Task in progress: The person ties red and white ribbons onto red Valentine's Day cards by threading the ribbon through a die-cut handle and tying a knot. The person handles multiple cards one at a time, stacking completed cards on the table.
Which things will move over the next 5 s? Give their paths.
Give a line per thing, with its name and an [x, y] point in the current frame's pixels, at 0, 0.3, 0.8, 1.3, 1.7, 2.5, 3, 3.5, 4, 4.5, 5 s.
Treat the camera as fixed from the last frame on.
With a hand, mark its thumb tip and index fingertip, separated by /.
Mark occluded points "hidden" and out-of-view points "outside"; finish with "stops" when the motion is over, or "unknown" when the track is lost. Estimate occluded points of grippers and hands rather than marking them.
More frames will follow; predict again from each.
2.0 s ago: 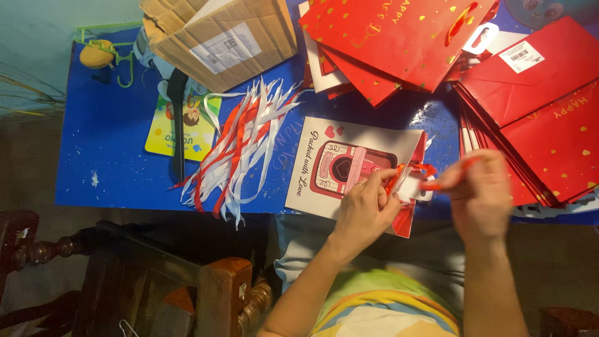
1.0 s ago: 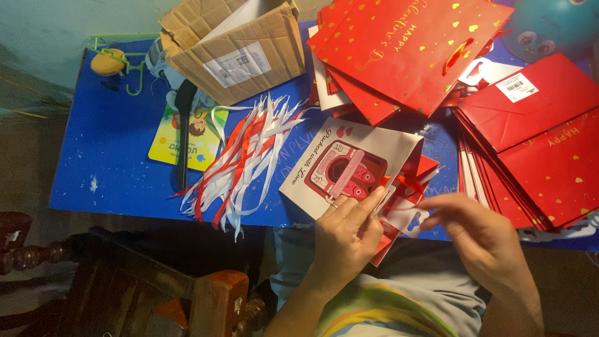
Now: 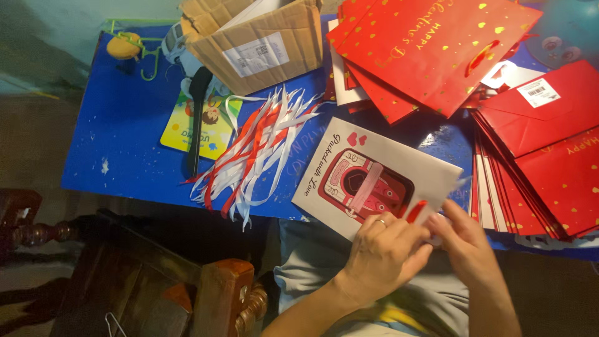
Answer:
white 'Packed with Love' gift bag: [376, 183] [442, 142] [462, 52] stops
red ribbon: [416, 211] [494, 187] [488, 88] stops
white ribbon: hidden hidden hidden hidden [372, 166] outside outside [563, 252] [533, 246] [539, 244] [511, 244]
red gift bag with gold hearts: [554, 145] [554, 145] [554, 145] [554, 145] [554, 145] [554, 145] outside outside outside outside outside
left hand: [427, 249]/[423, 235] [417, 243]/[412, 235] [312, 151]/[311, 144] [321, 124]/[317, 121] [445, 203]/[441, 199] [592, 219]/[595, 207] outside outside/[598, 180] [570, 201]/[573, 198] [568, 219]/[569, 201] [557, 211]/[556, 206]
right hand: [435, 220]/[425, 201] [511, 187]/[509, 168] [476, 155]/[521, 128] [437, 205]/[435, 190] [447, 212]/[442, 198] outside outside outside [589, 215]/outside [567, 222]/[580, 223] [559, 224]/[571, 226]

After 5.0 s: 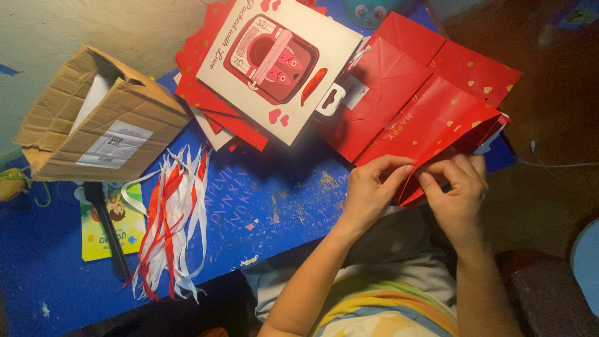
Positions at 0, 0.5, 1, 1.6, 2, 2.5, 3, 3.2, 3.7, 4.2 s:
white ribbon: [395, 210] [406, 196] [418, 181] [358, 190] [345, 192] [321, 202] [309, 213] [295, 213] [297, 209] [304, 211]
red gift bag with gold hearts: [412, 117] [401, 120] [383, 154] [323, 188] [292, 193] [286, 197] [286, 198] [288, 197] [284, 202] [284, 202]
left hand: [408, 168]/[409, 161] [402, 166]/[403, 163] [404, 177]/[406, 175] [342, 183]/[348, 179] [339, 194]/[338, 180] [310, 195]/[315, 186] [281, 194]/[280, 179] [255, 197]/[250, 184] [264, 199]/[252, 188] [278, 203]/[279, 191]
right hand: [420, 174]/[428, 173] [417, 173]/[428, 170] [432, 174]/[440, 167] [375, 195]/[375, 186] [349, 198]/[348, 187] [338, 203]/[339, 193] [338, 204]/[339, 197] [340, 204]/[340, 199] [355, 203]/[349, 186] [352, 199]/[351, 171]

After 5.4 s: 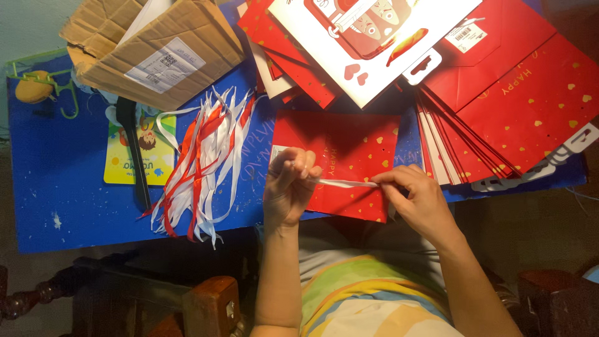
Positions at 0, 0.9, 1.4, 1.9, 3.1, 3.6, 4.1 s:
white ribbon: [344, 183] [372, 178] [367, 178] [346, 162] [350, 167] [349, 164] [367, 177]
red gift bag with gold hearts: [334, 166] [331, 163] [327, 166] [323, 170] [331, 165] stops
left hand: [290, 164]/[297, 151] [373, 149]/[375, 144] [373, 150]/[371, 147] [344, 173]/[347, 152] [339, 173]/[342, 146] [341, 171]/[344, 150] [364, 237]/[366, 206]
right hand: [384, 186]/[376, 179] [392, 171]/[398, 138] [384, 153]/[382, 139] [379, 156]/[378, 149] [393, 152]/[392, 158] [387, 151]/[381, 148] [397, 146]/[393, 152]

